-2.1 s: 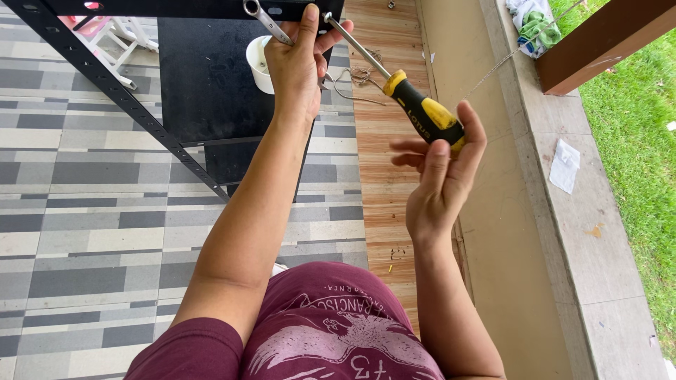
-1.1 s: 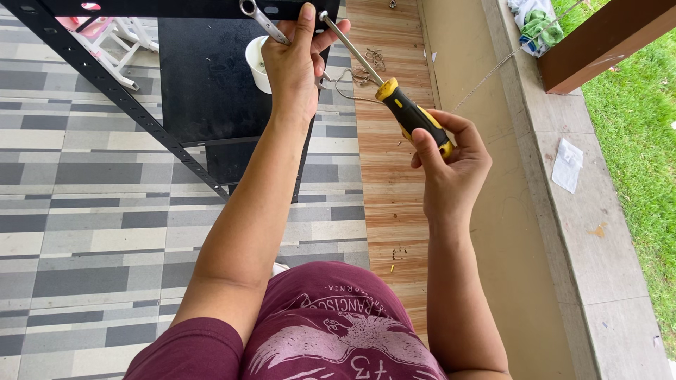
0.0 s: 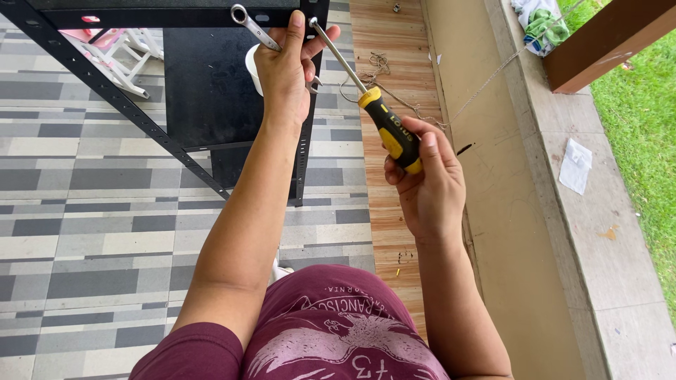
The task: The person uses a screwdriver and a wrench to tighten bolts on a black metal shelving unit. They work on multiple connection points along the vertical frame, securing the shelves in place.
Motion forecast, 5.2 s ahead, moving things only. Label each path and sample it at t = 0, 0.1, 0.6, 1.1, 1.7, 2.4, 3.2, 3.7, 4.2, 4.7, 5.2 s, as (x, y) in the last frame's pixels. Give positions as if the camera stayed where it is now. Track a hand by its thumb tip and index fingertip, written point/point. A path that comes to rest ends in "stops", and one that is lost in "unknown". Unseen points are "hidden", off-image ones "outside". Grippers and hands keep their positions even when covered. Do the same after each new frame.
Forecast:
yellow and black screwdriver: (371, 99) (368, 100) (375, 94) (361, 107) (359, 108) (390, 86) (375, 107) (378, 113) (392, 99) (367, 16) (361, 9)
silver combination wrench: (274, 45) (273, 45) (271, 43) (269, 46) (271, 46) (277, 42) (284, 54) (262, 44) (274, 54) (277, 44) (273, 43)
small silver bolt: (314, 21) (313, 21) (316, 21) (312, 23) (316, 23) (326, 20) hidden hidden (321, 23) (331, 20) hidden
left hand: (297, 19)/(313, 24) (296, 18)/(310, 21) (295, 15)/(303, 36) (292, 22)/(306, 26) (295, 20)/(306, 30) (302, 15)/(312, 27) (316, 26)/(316, 32) (303, 18)/(299, 24) (311, 23)/(307, 28) (320, 17)/(316, 23) (311, 30)/(315, 24)
right hand: (429, 134)/(405, 119) (406, 143)/(419, 108) (431, 135)/(446, 93) (374, 164)/(380, 115) (398, 147)/(369, 127) (421, 116)/(423, 98) (378, 151)/(391, 119) (380, 158)/(393, 127) (388, 146)/(390, 123) (331, 28)/(358, 35) (328, 18)/(358, 21)

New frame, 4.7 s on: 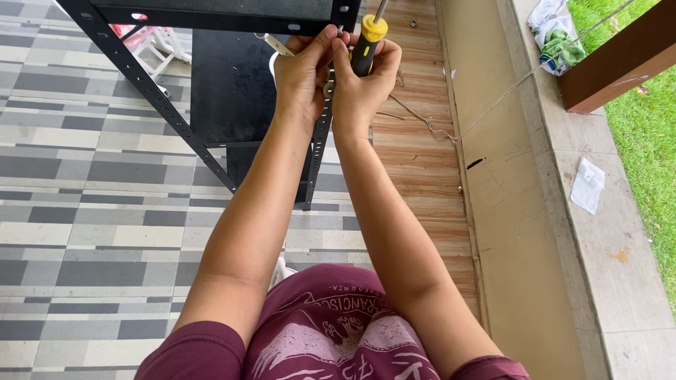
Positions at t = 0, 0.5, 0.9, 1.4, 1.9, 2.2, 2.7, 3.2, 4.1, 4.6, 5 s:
yellow and black screwdriver: (374, 27) (368, 21) (370, 18) (371, 22) (398, 41) (406, 126) (409, 129) (432, 106) (306, 38) (332, 20) outside
silver combination wrench: (288, 54) (284, 53) (271, 67) (307, 94) (287, 78) (251, 117) (300, 195) (356, 157) (296, 108) (290, 115) (299, 58)
white plastic cup: (274, 66) (274, 66) (274, 66) (274, 66) (274, 66) (274, 66) (274, 66) (274, 66) (325, 46) (308, 51) outside
left hand: (330, 29)/(325, 34) (321, 41)/(325, 35) (303, 47)/(310, 45) (317, 43)/(319, 50) (309, 60)/(315, 67) (275, 104)/(277, 108) (315, 173)/(319, 176) (366, 138)/(369, 140) (299, 86)/(289, 86) (293, 97)/(276, 98) (300, 38)/(285, 42)
right hand: (340, 39)/(365, 45) (337, 30)/(366, 33) (327, 36)/(354, 38) (331, 37)/(360, 45) (349, 50)/(374, 49) (361, 137)/(380, 136) (375, 143)/(387, 139) (407, 125)/(413, 121) (306, 68)/(310, 61) (342, 45)/(342, 39) (358, 10)/(357, 8)

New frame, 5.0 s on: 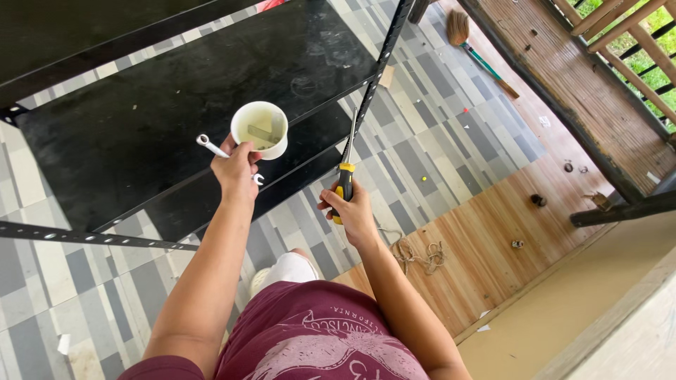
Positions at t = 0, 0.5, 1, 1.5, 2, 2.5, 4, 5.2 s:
yellow and black screwdriver: (346, 167) (361, 133) (389, 118) (432, 109) (404, 92) (393, 87) (404, 61) (401, 65)
silver combination wrench: (225, 155) (253, 127) (263, 143) (352, 90) (355, 64) (339, 45) hidden (335, 32)
white plastic cup: (260, 130) (287, 98) (287, 86) stops
small silver bolt: hidden (365, 12) (365, 12) (365, 12) (365, 12) (365, 12) (355, 0) outside
left hand: (251, 143)/(244, 129) (276, 116)/(265, 105) (269, 139)/(259, 139) (343, 76)/(348, 58) (345, 28)/(358, 38) (344, 15)/(347, 10) (333, 7)/(341, 15) (335, 6)/(341, 14)
right hand: (324, 193)/(333, 189) (351, 161)/(356, 154) (389, 143)/(382, 138) (461, 129)/(425, 121) (427, 114)/(400, 100) (404, 111)/(388, 93) (460, 76)/(442, 65) (434, 97)/(442, 59)

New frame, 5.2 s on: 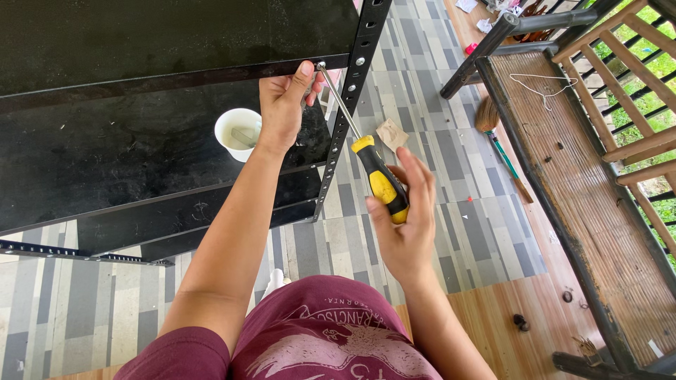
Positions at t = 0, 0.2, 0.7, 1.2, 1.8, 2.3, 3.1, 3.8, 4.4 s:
yellow and black screwdriver: (363, 145) (348, 157) (370, 160) (362, 160) (365, 157) (362, 156) (383, 132) (385, 133) (380, 137)
right hand: (395, 190)/(412, 148) (380, 181)/(349, 168) (385, 208)/(384, 168) (376, 206)/(376, 167) (383, 204)/(382, 165) (372, 208)/(383, 163) (415, 199)/(425, 181) (428, 197)/(457, 167) (419, 197)/(433, 162)

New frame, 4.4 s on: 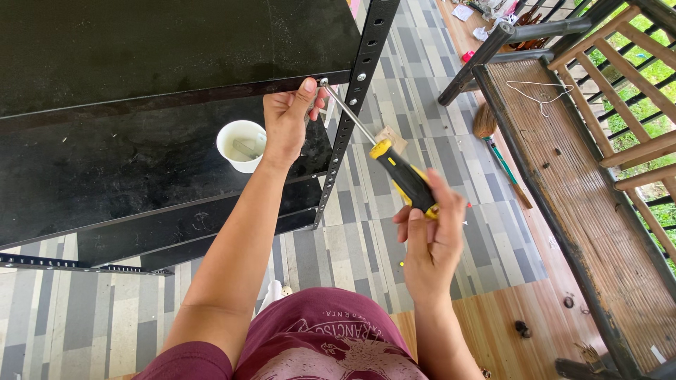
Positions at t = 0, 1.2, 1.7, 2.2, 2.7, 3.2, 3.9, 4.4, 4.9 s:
yellow and black screwdriver: (381, 149) (378, 153) (367, 155) (375, 154) (365, 163) (369, 161) (368, 163) (378, 156) (384, 145)
right hand: (420, 208)/(434, 174) (417, 207)/(435, 169) (386, 215)/(409, 190) (404, 218)/(414, 187) (398, 216)/(389, 181) (403, 209)/(407, 174) (394, 210)/(397, 179) (398, 205)/(398, 180) (410, 198)/(431, 168)

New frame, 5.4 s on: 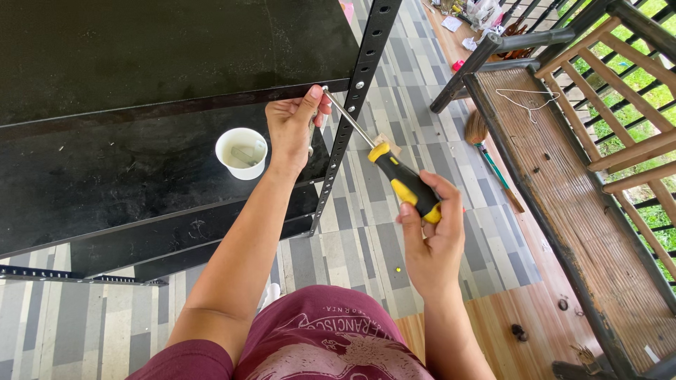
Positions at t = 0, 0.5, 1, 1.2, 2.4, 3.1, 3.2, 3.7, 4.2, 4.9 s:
yellow and black screwdriver: (379, 152) (377, 153) (381, 144) (379, 147) (393, 147) (354, 80) (351, 78) (323, 96) (316, 102) (375, 90)
small silver bolt: (325, 89) (324, 86) (322, 85) (324, 85) (322, 84) (333, 92) (333, 91) hidden hidden (341, 103)
right hand: (414, 200)/(426, 174) (407, 202)/(430, 164) (411, 190)/(420, 155) (395, 193)/(411, 157) (370, 184)/(380, 161) (327, 94)/(351, 99) (326, 95)/(350, 99) (326, 109)/(339, 92) (326, 111)/(339, 96) (340, 108)/(349, 107)

